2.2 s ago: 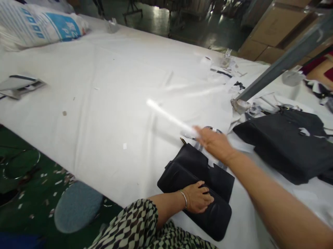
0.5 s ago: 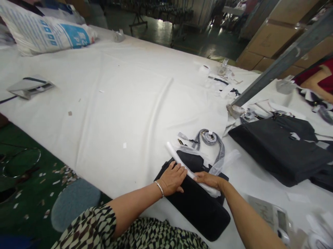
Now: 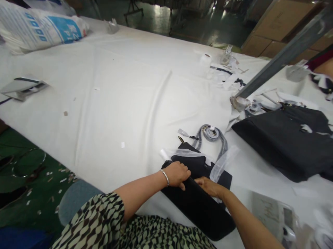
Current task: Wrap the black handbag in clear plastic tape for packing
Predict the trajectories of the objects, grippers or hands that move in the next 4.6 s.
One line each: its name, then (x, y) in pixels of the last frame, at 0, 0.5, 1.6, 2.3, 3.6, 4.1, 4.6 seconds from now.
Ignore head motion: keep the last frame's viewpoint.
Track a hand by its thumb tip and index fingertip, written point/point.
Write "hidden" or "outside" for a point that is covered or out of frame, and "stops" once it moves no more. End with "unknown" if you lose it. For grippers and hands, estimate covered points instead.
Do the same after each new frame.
white foam roll: (164, 155) (166, 155) (170, 161) hidden hidden hidden hidden
long translucent plastic strip: (220, 166) (220, 166) (220, 166) (220, 166) (169, 157) (160, 151) (168, 140)
right hand: (192, 186)/(195, 192) (227, 205)/(219, 202) (232, 223)/(231, 227) (213, 185)/(208, 184) (175, 153)/(176, 148) (161, 141)/(160, 141) (168, 161)/(164, 150)

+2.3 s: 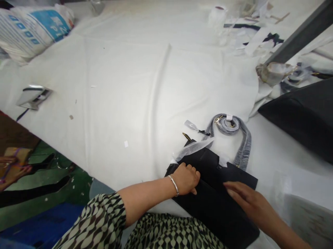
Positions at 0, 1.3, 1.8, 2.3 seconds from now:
black handbag with wrapped handles: (213, 194) hidden (214, 191) (213, 183)
long translucent plastic strip: (193, 149) (177, 158) (166, 151) (160, 143)
right hand: (230, 191)/(224, 186) (181, 152)/(182, 145) (163, 138)/(163, 138) (171, 164)/(164, 152)

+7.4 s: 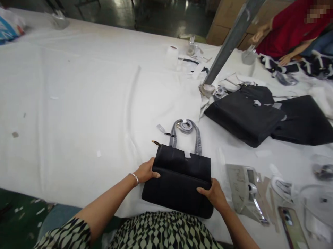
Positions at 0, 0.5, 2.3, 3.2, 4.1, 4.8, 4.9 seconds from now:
black handbag with wrapped handles: (180, 180) (179, 179) (181, 167) (175, 171) (180, 173) stops
long translucent plastic strip: hidden hidden (185, 161) (178, 164) (182, 171) (182, 171) (183, 174)
left hand: (159, 175)/(157, 163) (161, 174)/(160, 161) (209, 165)/(209, 162) (204, 173)/(206, 166) (189, 187)/(190, 175) (178, 176)/(174, 158) (177, 176)/(174, 158)
right hand: (199, 186)/(208, 179) (182, 198)/(184, 182) unknown

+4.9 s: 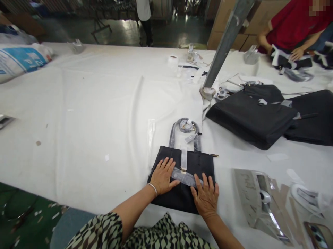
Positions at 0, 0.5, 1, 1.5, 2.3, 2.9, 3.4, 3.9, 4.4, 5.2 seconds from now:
long translucent plastic strip: (185, 178) (188, 178) (187, 182) (185, 183) (190, 181) (200, 184) (202, 184) (197, 182) (217, 180) (212, 166)
left hand: (178, 179)/(175, 161) (181, 178)/(179, 171) (177, 176)/(173, 176) (174, 177)/(170, 178) (185, 202)/(188, 181) (182, 200)/(184, 179) (180, 199)/(182, 177) (180, 197)/(181, 174) (180, 197)/(185, 175) (179, 194)/(188, 176)
right hand: (193, 185)/(196, 174) (193, 186)/(198, 174) (192, 188)/(200, 175) (194, 187)/(198, 175) (194, 186)/(197, 174) (173, 199)/(177, 178) (180, 195)/(179, 178) (215, 194)/(215, 183) (232, 188)/(229, 186) (220, 191)/(220, 188)

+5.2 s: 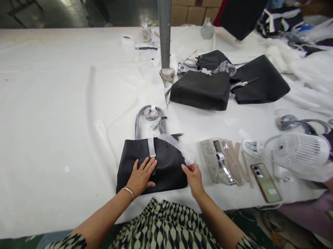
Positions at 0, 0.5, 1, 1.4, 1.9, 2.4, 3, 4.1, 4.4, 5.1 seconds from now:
long translucent plastic strip: (178, 147) (219, 160) (219, 166) (217, 160) (162, 174) (159, 174) (155, 170) (179, 162) (153, 165) (167, 164)
right hand: (185, 166)/(187, 164) (209, 160)/(206, 158) (231, 167)/(232, 168) (239, 157)/(237, 159) (158, 168)/(156, 171) (138, 161)/(137, 164) (159, 170)/(161, 171) (153, 167)/(156, 165) (152, 168)/(155, 164) (150, 180)/(147, 168)

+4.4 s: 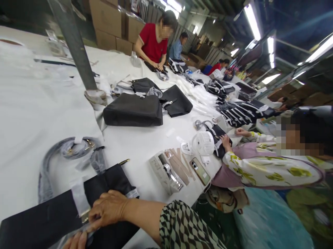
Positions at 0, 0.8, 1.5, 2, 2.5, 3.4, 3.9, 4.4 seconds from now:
long translucent plastic strip: (86, 230) (112, 211) (114, 210) (114, 210) (114, 210) (114, 210) outside hidden
right hand: (82, 238)/(91, 225) outside/(71, 245) unknown

